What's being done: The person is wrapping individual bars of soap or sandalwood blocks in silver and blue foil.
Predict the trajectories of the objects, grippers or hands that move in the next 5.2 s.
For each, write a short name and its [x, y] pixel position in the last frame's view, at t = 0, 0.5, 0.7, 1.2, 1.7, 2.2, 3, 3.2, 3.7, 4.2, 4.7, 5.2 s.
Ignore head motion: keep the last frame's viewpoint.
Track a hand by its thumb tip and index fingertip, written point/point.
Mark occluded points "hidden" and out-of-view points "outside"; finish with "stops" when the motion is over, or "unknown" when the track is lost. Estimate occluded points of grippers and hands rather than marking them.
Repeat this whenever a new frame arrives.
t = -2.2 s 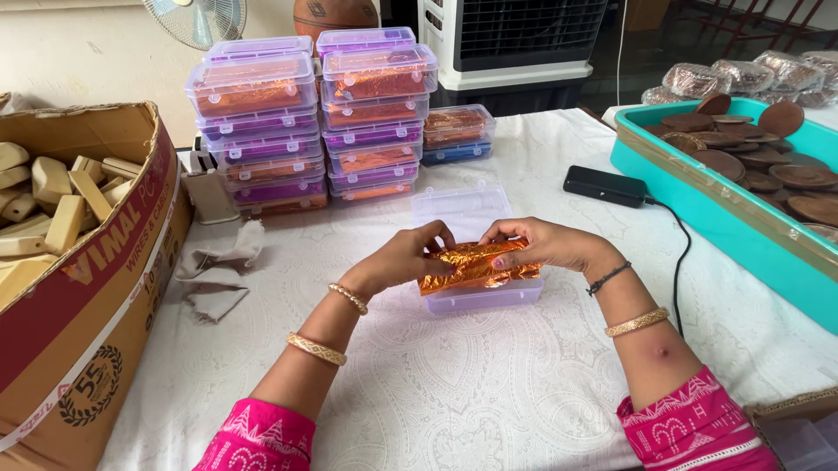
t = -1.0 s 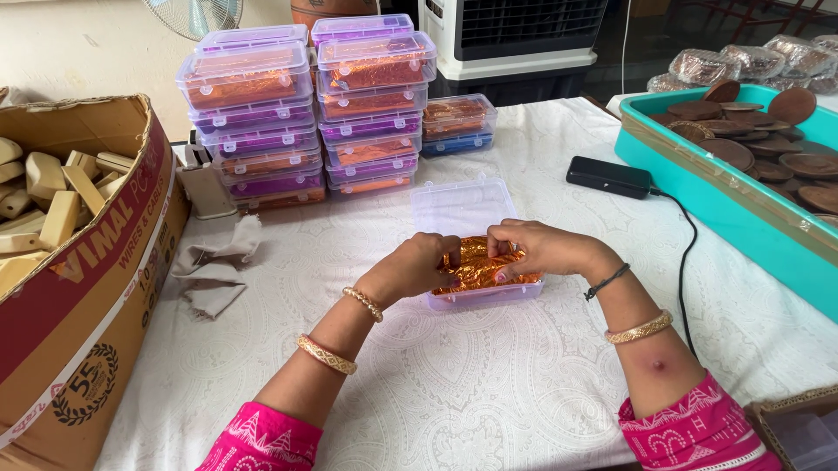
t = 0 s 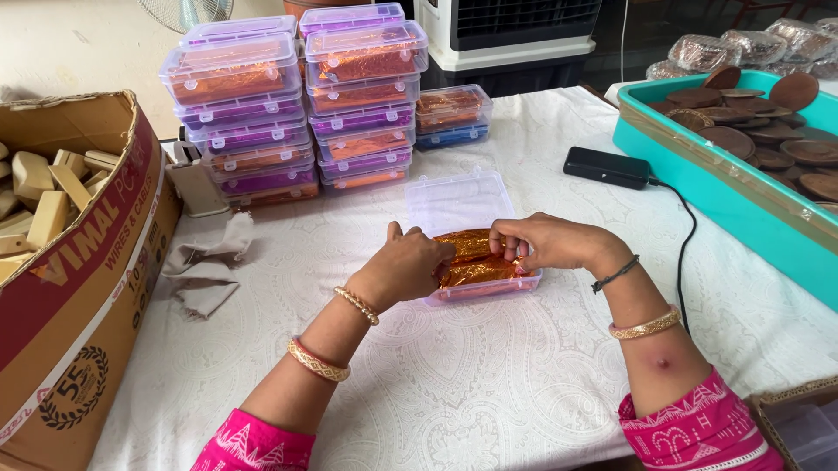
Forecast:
orange foil-wrapped bar: [479, 271] [477, 271] [475, 269] [487, 269] [483, 272] [474, 270] [479, 273] [240, 247] stops
clear plastic box with hinged lid: [479, 268] [479, 268] [479, 268] [479, 268] [479, 268] [479, 268] [479, 268] [479, 268] [479, 268] [482, 260] [470, 236] [457, 230]
left hand: [434, 275]/[437, 277] [441, 292]/[436, 276] [444, 282]/[434, 278] [454, 276]/[443, 281] [446, 262]/[441, 259] [452, 288]/[442, 287] [446, 290]/[437, 288] [446, 276]/[432, 275] [384, 173]/[394, 178] [458, 314]/[466, 237] [445, 283]/[441, 220] [440, 276]/[432, 220]
right hand: [519, 269]/[499, 253] [516, 269]/[501, 251] [515, 264]/[500, 243] [509, 213]/[516, 202] [512, 229]/[524, 243] [498, 272]/[519, 276] [495, 230]/[529, 259] [516, 191]/[527, 200] [549, 161]/[515, 204] [501, 234]/[510, 235] [500, 207]/[500, 199] [487, 227]/[480, 202]

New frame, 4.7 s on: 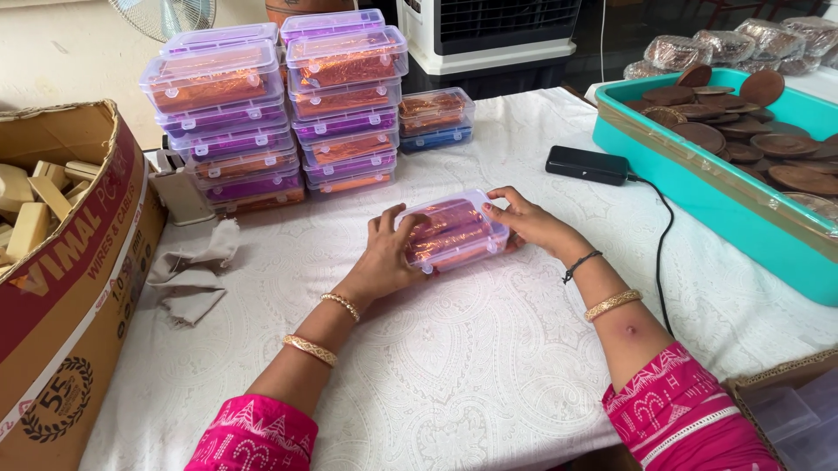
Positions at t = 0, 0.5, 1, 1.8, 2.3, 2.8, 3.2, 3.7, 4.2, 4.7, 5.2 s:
clear plastic box with hinged lid: [453, 233] [440, 228] [436, 220] [331, 219] [226, 240] [219, 235] stops
white wiping cloth: [194, 270] [194, 270] [194, 270] [194, 270] hidden hidden hidden [158, 268] [452, 280] [462, 288] [461, 284]
left hand: [434, 282]/[427, 220] [429, 275]/[419, 220] [412, 251]/[411, 221] [307, 244]/[305, 229] [206, 276]/[200, 237] [185, 269]/[178, 258] [202, 252]/[206, 263] [213, 258]/[208, 258] [440, 257]/[448, 248] [268, 154]/[276, 123] [199, 112]/[212, 64]
right hand: [485, 205]/[486, 198] [473, 225]/[466, 201] [469, 237]/[461, 211] [464, 225]/[464, 211] [456, 238]/[454, 223] [453, 244]/[454, 226] [453, 250]/[452, 233] [453, 248]/[453, 237] [426, 282]/[411, 239] [435, 294]/[427, 281] [435, 294]/[425, 283]

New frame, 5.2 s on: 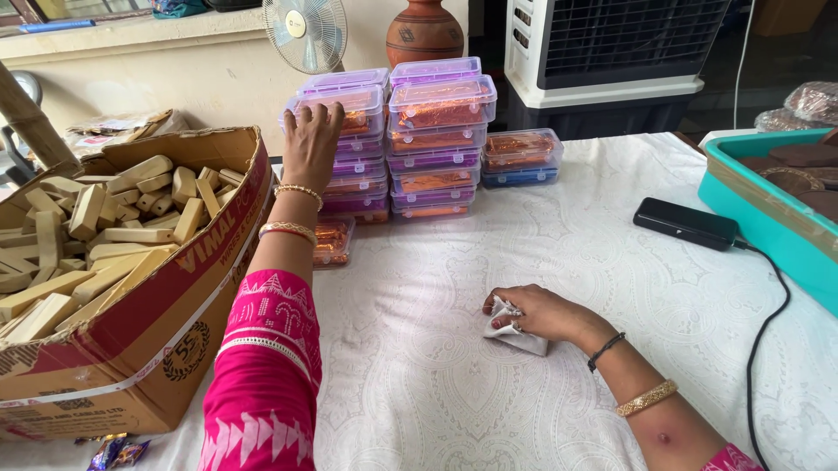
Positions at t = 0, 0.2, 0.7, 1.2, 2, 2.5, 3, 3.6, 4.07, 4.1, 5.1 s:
white wiping cloth: [513, 327] [512, 327] [512, 327] [514, 327] [513, 327] [515, 327] [522, 326] [524, 333] [523, 329] [524, 328] [523, 300]
grooved pale wooden block: hidden hidden hidden hidden hidden hidden hidden hidden [123, 268] [122, 265] [330, 249]
left hand: [318, 140]/[334, 102] [313, 138]/[330, 110] [310, 142]/[320, 116] [304, 147]/[315, 113] [314, 140]/[322, 114] [317, 133]/[323, 108] [298, 124]/[299, 113] [156, 264]/[128, 276] [170, 253]/[165, 253] [175, 246]/[174, 247] [363, 192]/[369, 172]
right hand: [494, 328]/[487, 315] [498, 324]/[487, 316] [501, 322]/[485, 315] [504, 322]/[487, 315] [496, 322]/[486, 316] [509, 324]/[488, 315] [529, 324]/[498, 315] [516, 334]/[503, 325] [507, 330]/[501, 321] [505, 329]/[501, 320] [518, 287]/[521, 276]

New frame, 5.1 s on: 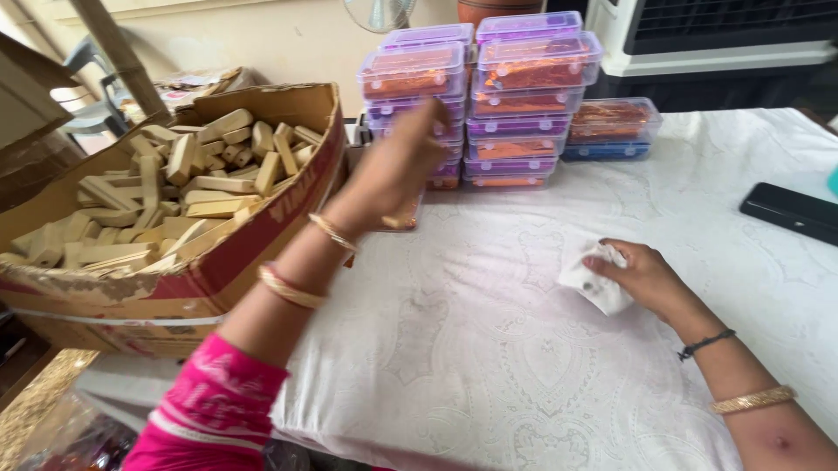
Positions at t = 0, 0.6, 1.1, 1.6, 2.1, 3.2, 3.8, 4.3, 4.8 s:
white wiping cloth: [593, 277] [591, 269] [637, 255] [619, 254] [646, 251] [602, 228] [575, 253] [590, 255] [609, 259]
grooved pale wooden block: [401, 209] [573, 248] [572, 247] [587, 236] [596, 243] [541, 229] stops
left hand: [440, 151]/[448, 130] [577, 207]/[579, 201] [579, 234]/[574, 228] [570, 226]/[571, 207] [583, 238]/[587, 227] [486, 175]/[481, 163] unknown
right hand: [588, 263]/[589, 253] [563, 264]/[571, 223] [580, 267]/[572, 206] [591, 244]/[592, 228] [620, 211]/[607, 223] [594, 249]/[596, 214] [570, 258]/[572, 236] [579, 259]/[586, 238] [595, 261]/[600, 244]

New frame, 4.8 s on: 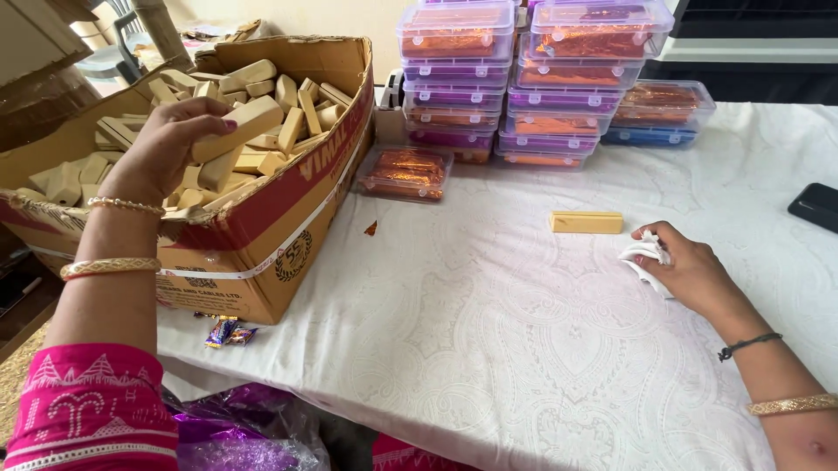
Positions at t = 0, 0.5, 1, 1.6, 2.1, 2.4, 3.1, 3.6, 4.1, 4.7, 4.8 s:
white wiping cloth: [646, 259] [646, 260] [641, 260] [641, 263] [646, 268] [648, 266] [635, 263] [646, 267] [653, 269] [559, 256] [560, 259]
grooved pale wooden block: hidden hidden hidden hidden hidden hidden [118, 168] [350, 154] [564, 286] [547, 268] [554, 273]
left hand: [224, 123]/[232, 114] [221, 149]/[219, 139] [203, 192]/[183, 183] [200, 173]/[192, 160] [221, 175]/[221, 171] [226, 199]/[225, 196] [3, 31]/[76, 88] [330, 37]/[362, 92] [657, 256]/[621, 281] [553, 288]/[551, 268] [556, 282]/[551, 268]
right hand: [630, 260]/[637, 242] [632, 262]/[635, 243] [630, 263]/[634, 243] [628, 267]/[633, 246] [632, 270]/[635, 248] [631, 270]/[635, 251] [626, 271]/[630, 250] [630, 256]/[650, 244] [637, 251]/[655, 245] [576, 269]/[568, 238] [552, 283]/[558, 246]

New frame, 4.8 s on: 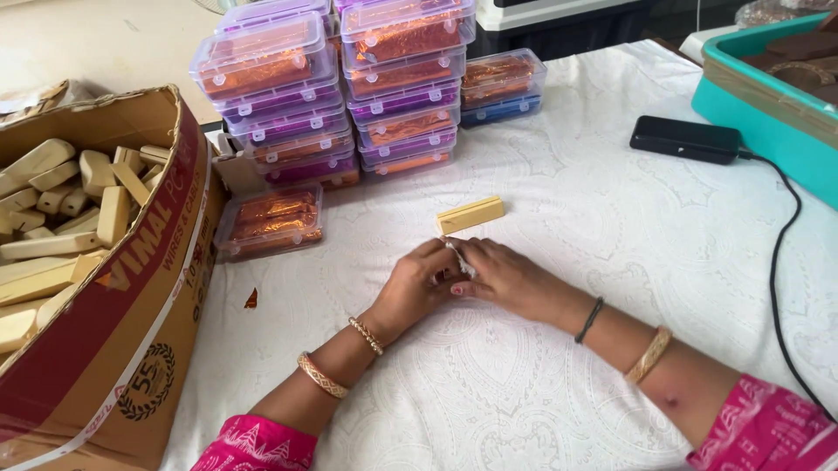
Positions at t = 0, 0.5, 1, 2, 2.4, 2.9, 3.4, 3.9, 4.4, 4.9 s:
white wiping cloth: [460, 258] [494, 263] [479, 263] [481, 250] [512, 238] [473, 272] [522, 232] [540, 200] [524, 209] [559, 185]
grooved pale wooden block: [470, 215] [470, 215] [470, 215] [470, 215] [470, 215] [470, 215] [466, 216] [462, 212] [506, 208] [506, 223]
grooved pale wooden block: [460, 274] [498, 291] [484, 279] [474, 255] [496, 259] [465, 259] [527, 247] stops
left hand: [463, 282]/[454, 270] [469, 296]/[470, 267] [470, 288]/[463, 266] [454, 265]/[449, 247] [454, 264]/[453, 252] [450, 271]/[452, 248] [444, 244]/[436, 214] [449, 224]/[434, 211] [486, 229]/[477, 202] [489, 243]/[480, 222]
right hand: [459, 286]/[454, 245] [473, 280]/[504, 264] [474, 299]/[470, 258] [483, 274]/[468, 230] [499, 250]/[500, 233] [480, 277]/[463, 250] [528, 244]/[512, 227] [517, 208]/[527, 211] [516, 201]/[501, 191] [550, 170]/[546, 174]

